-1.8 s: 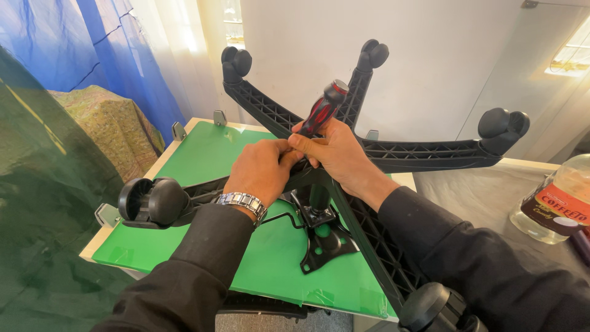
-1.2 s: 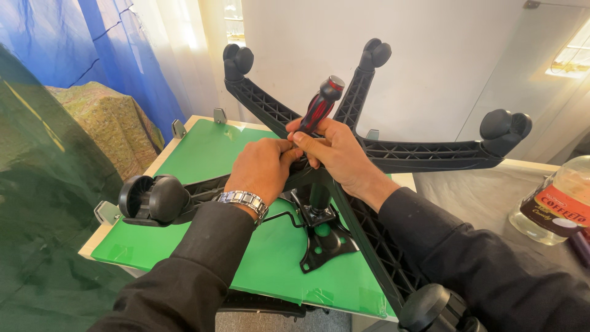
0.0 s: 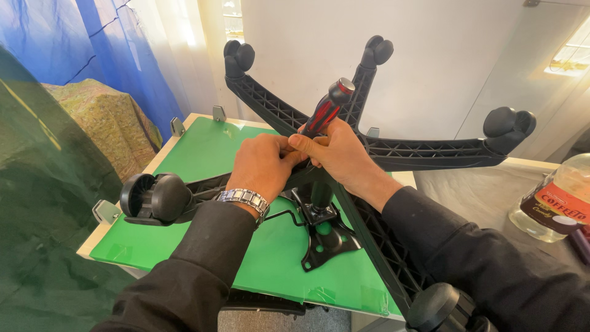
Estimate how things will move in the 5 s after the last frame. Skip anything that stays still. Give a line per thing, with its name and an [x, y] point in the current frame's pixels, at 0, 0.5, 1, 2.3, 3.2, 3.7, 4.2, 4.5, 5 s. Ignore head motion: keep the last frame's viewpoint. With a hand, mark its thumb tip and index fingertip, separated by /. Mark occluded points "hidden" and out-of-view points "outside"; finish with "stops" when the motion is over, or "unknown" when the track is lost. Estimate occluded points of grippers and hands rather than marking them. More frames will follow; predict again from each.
right hand: [293, 138]/[300, 135] [297, 138]/[294, 134] [294, 137]/[299, 135] [295, 139]/[299, 134] [290, 138]/[291, 132] [293, 138]/[287, 126] [294, 133]/[293, 131] [295, 133]/[292, 130] [296, 130]/[290, 121]

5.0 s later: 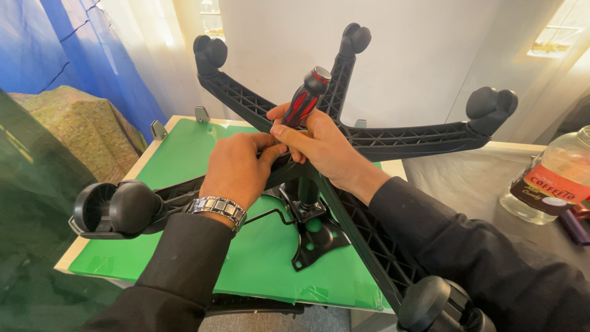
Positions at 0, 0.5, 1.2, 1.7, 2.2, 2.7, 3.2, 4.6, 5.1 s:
red and black screwdriver: [297, 110] [302, 116] [317, 125] [291, 112] [311, 114] [294, 106] [298, 110] [294, 106] [297, 110]
left hand: [282, 148]/[277, 145] [283, 155]/[278, 151] [296, 157]/[285, 156] [275, 146]/[271, 148] [293, 150]/[285, 151] [279, 142]/[277, 143] [282, 149]/[273, 147] [279, 144]/[275, 142] [280, 143]/[275, 143]
right hand: [277, 129]/[271, 120] [283, 135]/[276, 129] [291, 143]/[292, 137] [271, 136]/[264, 129] [282, 136]/[287, 130] [276, 131]/[271, 120] [273, 132]/[280, 124] [276, 129]/[271, 124] [272, 130]/[276, 125]

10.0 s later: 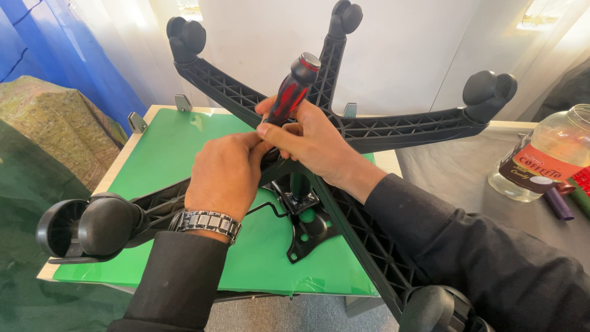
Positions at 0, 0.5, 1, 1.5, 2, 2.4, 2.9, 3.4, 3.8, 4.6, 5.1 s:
red and black screwdriver: [284, 105] [281, 102] [284, 105] [279, 105] [285, 105] [283, 107] [283, 105] [285, 105] [280, 105] [278, 109] [331, 91]
left hand: [271, 137]/[262, 147] [271, 135]/[263, 142] [269, 138]/[262, 143] [271, 136]/[262, 143] [271, 142]/[262, 139] [269, 140]/[261, 142] [272, 139]/[264, 146] [272, 138]/[262, 149] [269, 138]/[260, 150] [262, 143]/[251, 153] [265, 172]/[252, 148]
right hand: [261, 129]/[260, 113] [258, 127]/[261, 123] [260, 130]/[267, 125] [257, 133]/[255, 129] [259, 132]/[265, 129] [258, 134]/[267, 127] [260, 131]/[263, 123] [262, 132]/[258, 127] [260, 134]/[256, 127] [251, 137]/[253, 137] [305, 98]/[301, 108]

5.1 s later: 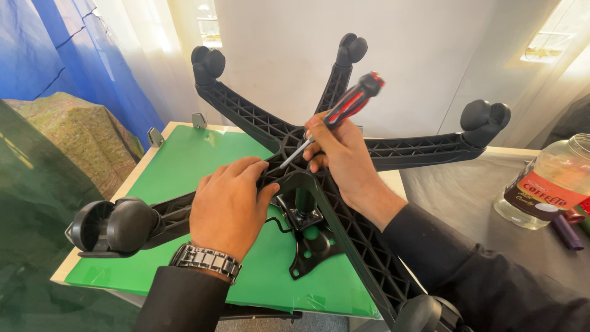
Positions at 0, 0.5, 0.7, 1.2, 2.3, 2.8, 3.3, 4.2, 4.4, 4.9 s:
red and black screwdriver: [337, 116] [317, 127] [320, 125] [319, 129] [317, 129] [320, 131] [317, 129] stops
left hand: [276, 185]/[265, 164] [289, 155]/[288, 153] [305, 167]/[291, 163] [307, 165]/[294, 160] [306, 166]/[295, 159] [306, 165]/[298, 163] [303, 163]/[297, 158] stops
right hand: [314, 121]/[310, 130] [301, 139]/[296, 128] [295, 139]/[301, 139] [295, 145]/[297, 143] [294, 148]/[302, 137] [295, 148]/[296, 142] [296, 148]/[295, 142] [299, 145]/[294, 134] [295, 146]/[295, 149] [300, 146]/[294, 135]

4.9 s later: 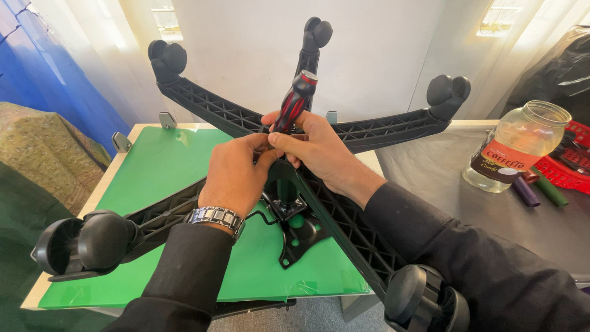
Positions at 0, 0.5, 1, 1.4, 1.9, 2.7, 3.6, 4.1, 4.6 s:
right hand: [272, 136]/[265, 125] [271, 134]/[269, 132] [270, 136]/[265, 130] [267, 133]/[266, 133] [270, 133]/[268, 128] [271, 133]/[274, 130] [270, 138]/[265, 127] [266, 139]/[278, 140] [268, 140]/[267, 128]

